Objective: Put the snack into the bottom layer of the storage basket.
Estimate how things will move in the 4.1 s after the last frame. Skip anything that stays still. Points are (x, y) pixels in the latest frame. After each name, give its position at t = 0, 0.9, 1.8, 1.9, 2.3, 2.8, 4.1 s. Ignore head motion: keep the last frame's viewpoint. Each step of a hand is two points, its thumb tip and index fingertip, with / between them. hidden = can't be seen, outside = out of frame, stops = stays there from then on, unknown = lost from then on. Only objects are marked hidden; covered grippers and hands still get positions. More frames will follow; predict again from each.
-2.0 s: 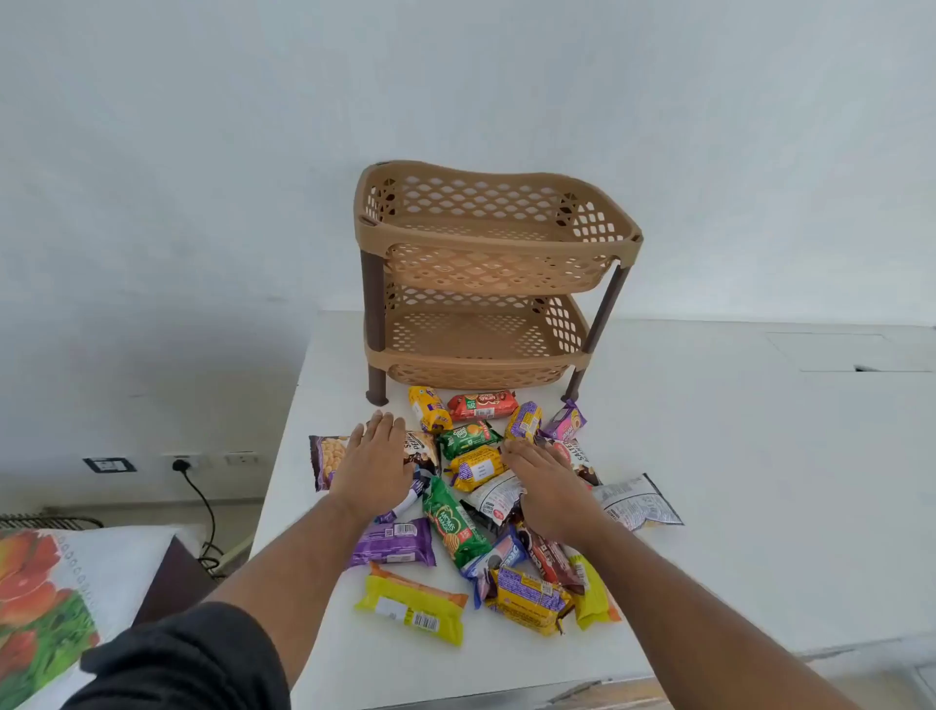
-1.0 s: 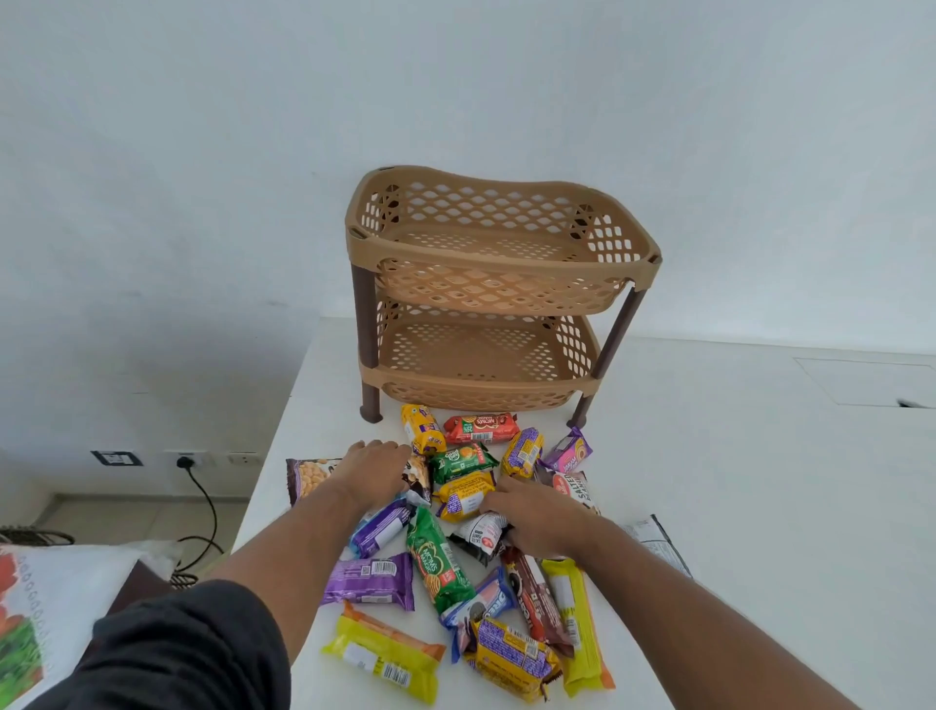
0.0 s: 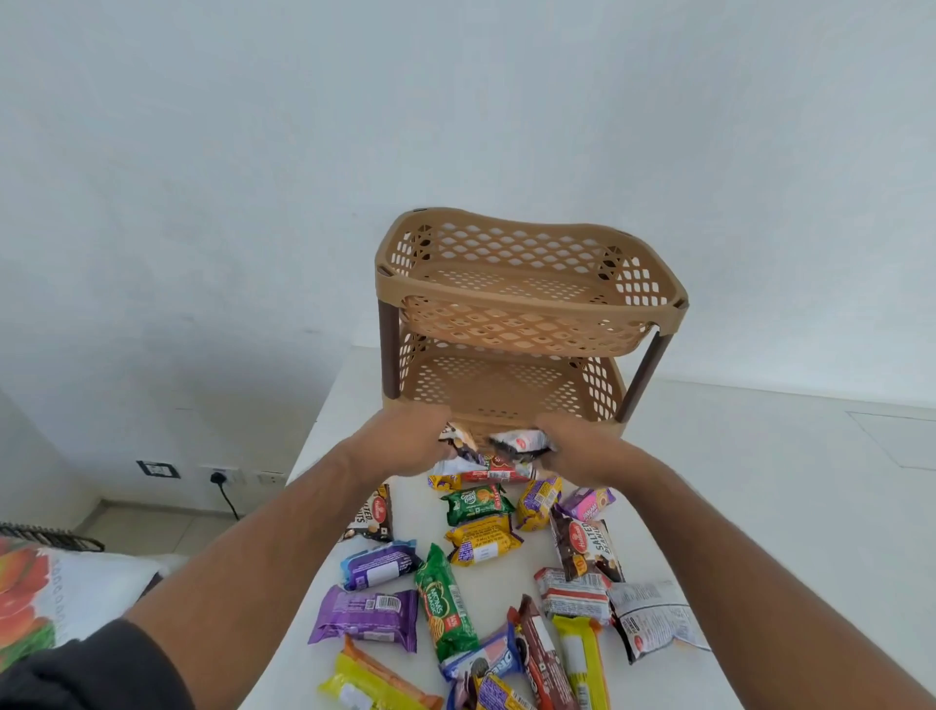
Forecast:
salted peanuts packet: (458, 445) (487, 388) (499, 414) (499, 416) (503, 421) (497, 416) (495, 408)
white-backed snack packet with dark edges: (524, 442) (527, 375) (546, 403) (546, 406) (545, 405) (543, 415) (556, 412)
left hand: (452, 448)/(448, 423) (476, 391)/(479, 358) (482, 409)/(490, 395) (481, 411)/(489, 397) (506, 403)/(497, 388) (482, 411)/(483, 413) (490, 408)/(493, 406)
right hand: (538, 462)/(534, 442) (551, 400)/(547, 357) (570, 399)/(554, 377) (572, 401)/(555, 381) (569, 401)/(557, 391) (560, 411)/(560, 415) (590, 425)/(581, 425)

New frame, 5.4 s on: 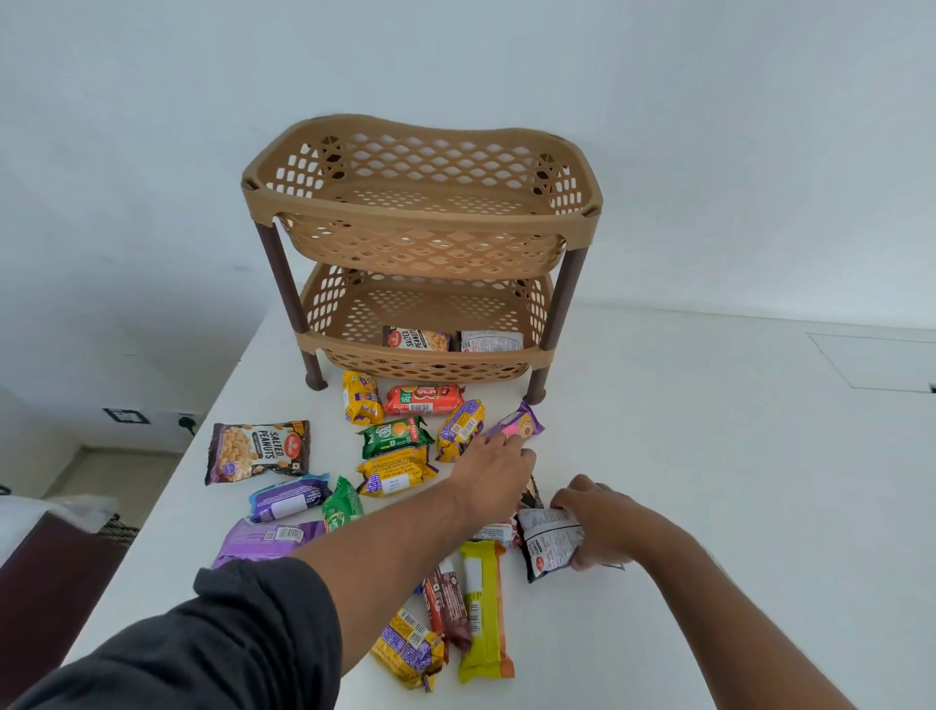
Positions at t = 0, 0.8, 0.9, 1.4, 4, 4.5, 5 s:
salted peanuts packet: (528, 495) (508, 477) (499, 478) (457, 399) (371, 303) (365, 309) (358, 317)
white-backed snack packet with dark edges: (556, 539) (554, 530) (549, 530) (511, 454) hidden hidden (373, 292)
left hand: (505, 475)/(517, 450) (488, 466)/(498, 441) (478, 467)/(487, 442) (450, 396)/(457, 364) (375, 323)/(356, 308) unknown
right hand: (573, 562)/(553, 506) (577, 535)/(560, 510) (573, 535)/(558, 512) (530, 469)/(522, 448) unknown

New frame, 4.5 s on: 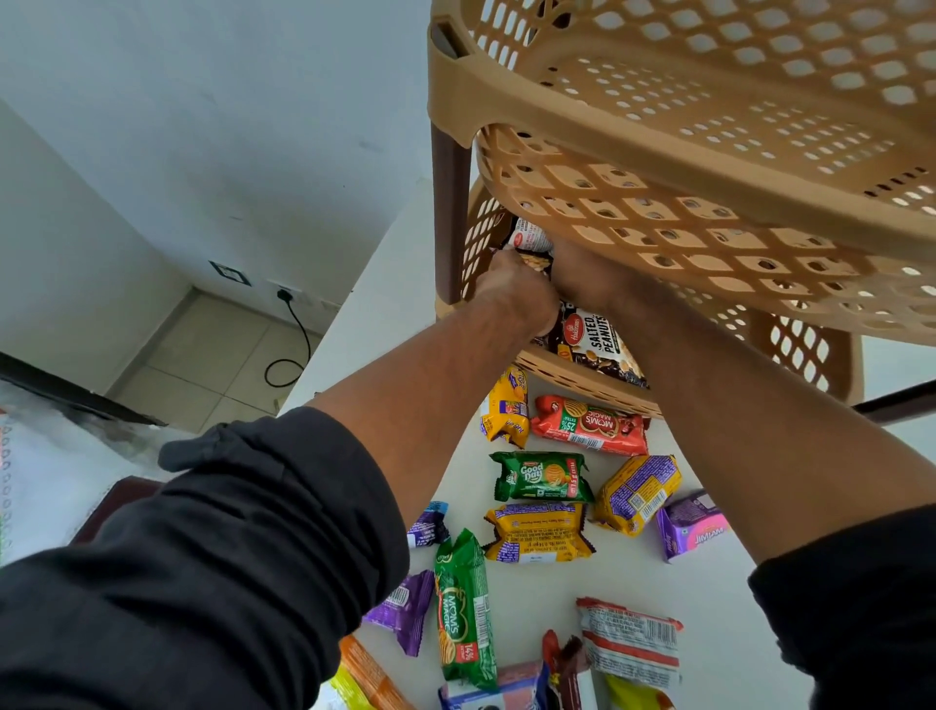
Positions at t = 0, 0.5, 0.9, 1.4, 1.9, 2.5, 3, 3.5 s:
salted peanuts packet: (532, 265) (523, 278) (515, 289) stops
red biscuit packet: (589, 426) (589, 426) (589, 426) (589, 426) (589, 426) (616, 444) (620, 447) (668, 444)
yellow and purple biscuit packet: (638, 493) (638, 493) (638, 493) (638, 493) (631, 494) (623, 477) (648, 494) (776, 485)

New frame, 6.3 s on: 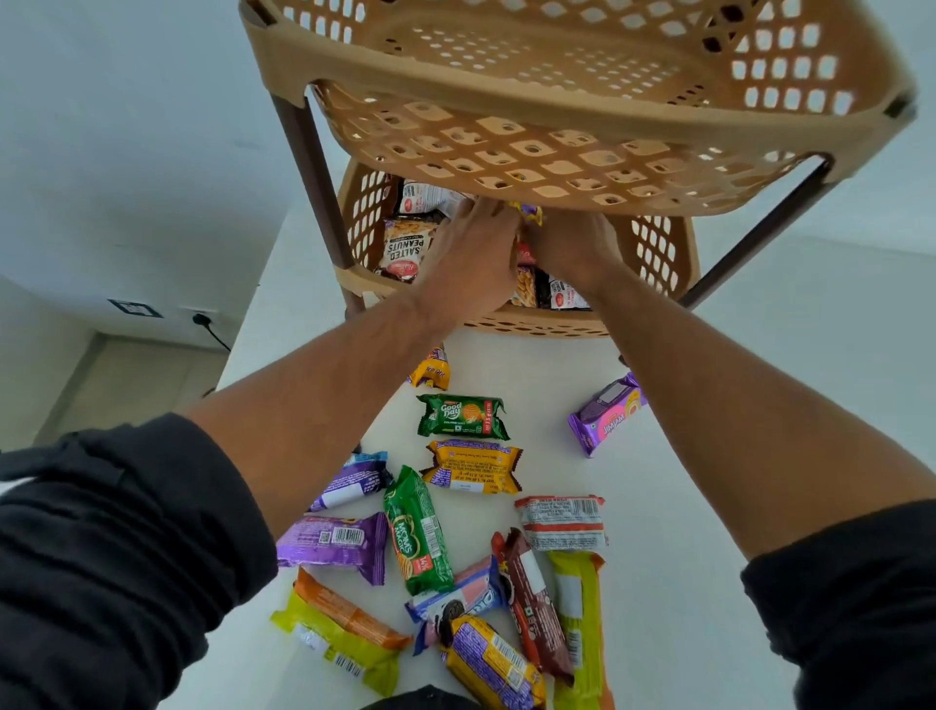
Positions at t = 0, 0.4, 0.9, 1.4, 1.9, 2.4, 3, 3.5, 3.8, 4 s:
red biscuit packet: (522, 253) (493, 253) stops
long green Mom's Magic biscuit packet: (418, 531) (418, 531) (418, 531) (430, 544) (440, 532) (461, 517) (478, 497) (488, 502) (507, 488) (533, 454)
white biscuit packet with red stripes: (562, 523) (562, 523) (562, 523) (562, 523) (550, 517) (553, 507) (553, 499) (561, 503) stops
left hand: (508, 257)/(511, 227) (496, 324)/(510, 291) (453, 461)/(473, 433) (405, 543)/(460, 516) (419, 538)/(466, 501) (447, 548)/(484, 481) (476, 536)/(492, 457) (489, 546)/(495, 465) (516, 535)/(509, 461) (551, 499)/(525, 450)
right hand: (526, 224)/(530, 215) (551, 288)/(554, 273) (596, 448)/(589, 426) (582, 536)/(566, 469) (567, 535)/(552, 473) (565, 529)/(554, 464) (560, 527)/(555, 452) (562, 585)/(608, 562) (564, 615)/(605, 601) (571, 613)/(606, 594)

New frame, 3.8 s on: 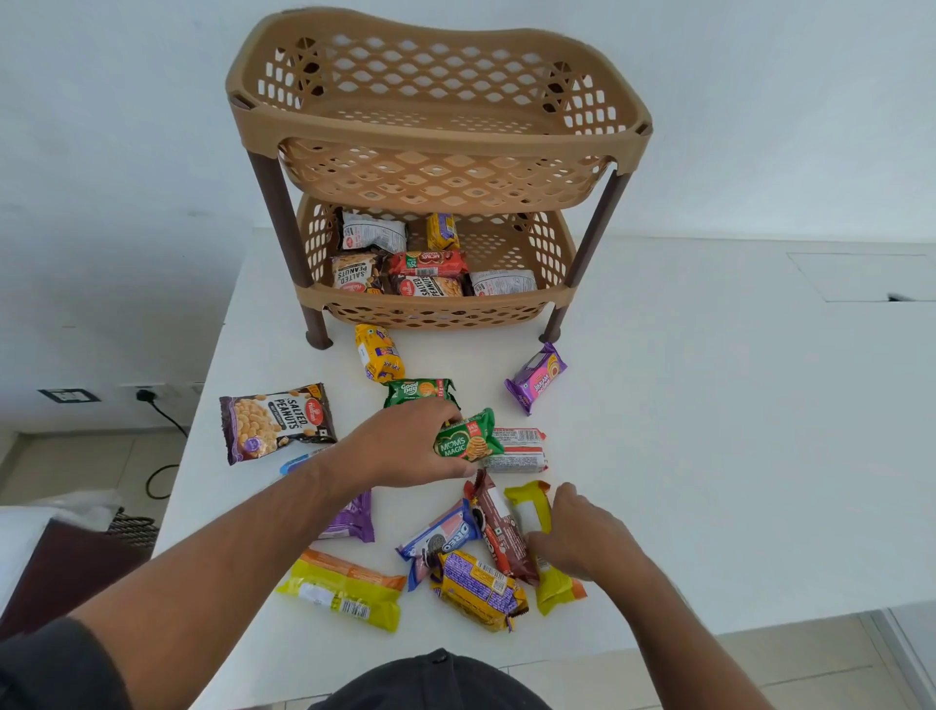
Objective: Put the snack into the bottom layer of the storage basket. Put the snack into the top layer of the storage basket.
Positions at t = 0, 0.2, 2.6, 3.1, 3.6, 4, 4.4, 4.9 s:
long green Mom's Magic biscuit packet: (465, 438) (480, 403) hidden hidden hidden (516, 244) stops
lime-yellow and orange snack packet: (544, 549) (552, 542) hidden hidden (477, 241) stops
left hand: (478, 465)/(463, 417) (498, 427)/(474, 403) unknown

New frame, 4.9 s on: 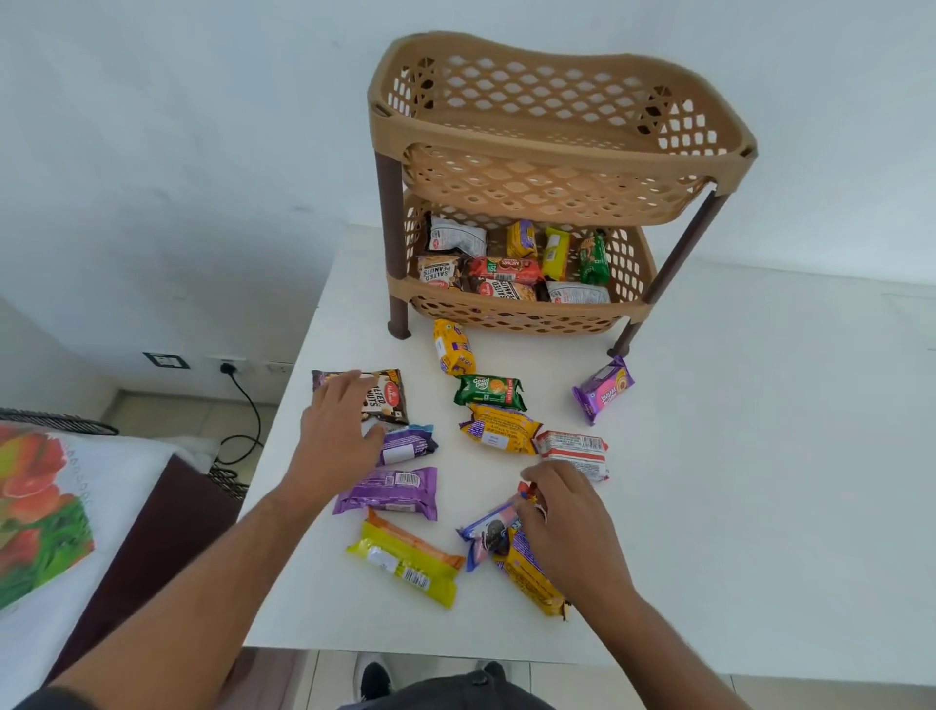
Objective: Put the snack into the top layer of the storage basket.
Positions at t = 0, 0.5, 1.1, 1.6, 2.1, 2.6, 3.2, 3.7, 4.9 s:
salted peanuts packet with purple edge: (366, 397) (376, 395) (380, 396) (447, 319) (548, 14) (503, 126) (492, 140) hidden hidden
white biscuit packet with red stripes: (573, 455) (573, 455) (565, 455) (594, 409) (662, 75) (566, 128) (540, 164) hidden hidden
left hand: (378, 427)/(372, 379) (375, 417)/(374, 361) (381, 406)/(378, 368) (452, 330)/(453, 291) (538, 46)/(546, 2) (470, 135)/(485, 131) (468, 150)/(467, 153) (479, 156)/(466, 162) (428, 479)/(425, 446)
right hand: (518, 494)/(521, 472) (587, 466)/(570, 406) (569, 474)/(568, 426) (596, 426)/(592, 385) (652, 122)/(656, 45) (581, 146)/(574, 121) (555, 181)/(540, 175) (548, 184)/(536, 167) (508, 428)/(512, 394)

